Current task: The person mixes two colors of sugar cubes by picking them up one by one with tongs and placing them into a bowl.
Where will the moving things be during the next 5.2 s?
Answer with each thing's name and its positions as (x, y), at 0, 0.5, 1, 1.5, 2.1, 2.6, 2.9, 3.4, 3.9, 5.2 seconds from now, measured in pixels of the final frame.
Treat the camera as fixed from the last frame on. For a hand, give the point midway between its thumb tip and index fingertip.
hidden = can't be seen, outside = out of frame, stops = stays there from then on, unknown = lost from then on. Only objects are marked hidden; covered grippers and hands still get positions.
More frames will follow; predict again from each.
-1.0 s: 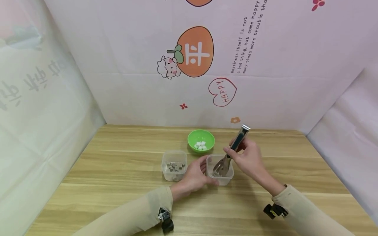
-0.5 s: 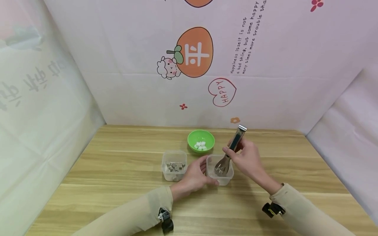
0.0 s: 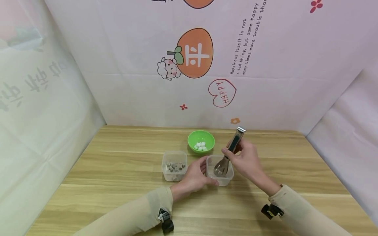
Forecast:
metal tongs with dark handle: (230, 151) (235, 147) (240, 137) (236, 126) (223, 119) (220, 119) (223, 121) (237, 131) (234, 147) (232, 149)
right hand: (229, 149) (234, 145) (240, 132) (236, 120) (224, 114) (221, 114) (224, 116) (237, 126) (233, 145) (229, 149)

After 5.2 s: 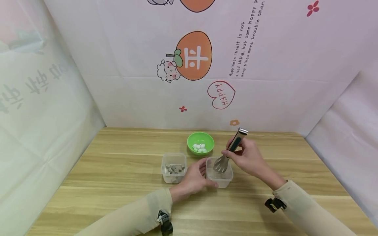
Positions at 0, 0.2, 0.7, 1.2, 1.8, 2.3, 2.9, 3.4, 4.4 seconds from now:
metal tongs with dark handle: (231, 150) (230, 150) (226, 153) (225, 153) (228, 148) (230, 142) (227, 126) (219, 121) (228, 129)
right hand: (228, 150) (228, 151) (224, 154) (222, 152) (226, 147) (228, 142) (226, 125) (218, 120) (227, 127)

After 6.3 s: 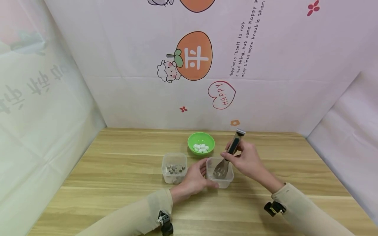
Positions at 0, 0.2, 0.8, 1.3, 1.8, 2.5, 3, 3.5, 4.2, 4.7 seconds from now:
metal tongs with dark handle: (230, 153) (230, 153) (232, 147) (233, 138) (232, 128) (219, 120) (212, 121) (213, 121) (229, 132) (237, 143)
right hand: (227, 152) (227, 152) (230, 147) (231, 138) (229, 128) (218, 118) (211, 120) (213, 119) (227, 131) (236, 141)

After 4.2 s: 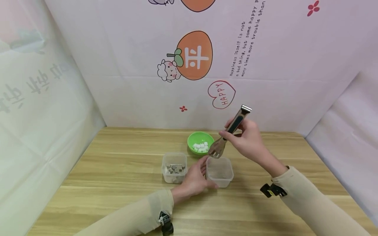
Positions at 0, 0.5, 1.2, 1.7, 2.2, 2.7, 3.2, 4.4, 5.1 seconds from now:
metal tongs with dark handle: (230, 132) (238, 143) (258, 155) (270, 166) (270, 177) (267, 184) (266, 187) (252, 185) (242, 175)
clear square plastic container: (220, 172) (220, 172) (219, 172) (221, 172) (226, 172) (233, 173) (237, 173) (230, 172) (230, 172)
left hand: (217, 170) (217, 171) (215, 172) (217, 172) (221, 171) (229, 173) (233, 174) (214, 167) (177, 161)
right hand: (227, 131) (236, 141) (255, 152) (267, 164) (267, 173) (264, 180) (263, 183) (250, 180) (240, 171)

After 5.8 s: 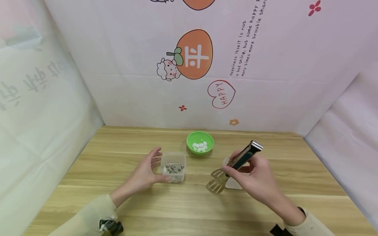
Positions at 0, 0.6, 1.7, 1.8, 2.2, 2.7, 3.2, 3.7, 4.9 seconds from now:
metal tongs with dark handle: (235, 166) (228, 158) (217, 149) (216, 149) (205, 142) (188, 145) (183, 148) (183, 147) (181, 150)
right hand: (231, 164) (224, 157) (215, 147) (214, 145) (203, 141) (187, 143) (181, 148) (181, 145) (179, 148)

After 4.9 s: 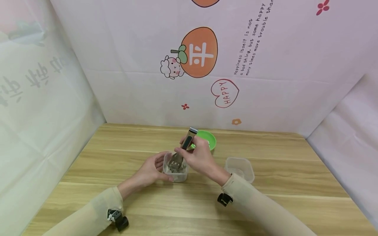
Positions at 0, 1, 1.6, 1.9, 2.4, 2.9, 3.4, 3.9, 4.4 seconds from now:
metal tongs with dark handle: (184, 149) (185, 147) (191, 143) (199, 135) (217, 122) (220, 122) (222, 123) (215, 128) (196, 140)
right hand: (182, 147) (183, 147) (189, 141) (198, 133) (216, 118) (220, 119) (222, 120) (214, 126) (194, 139)

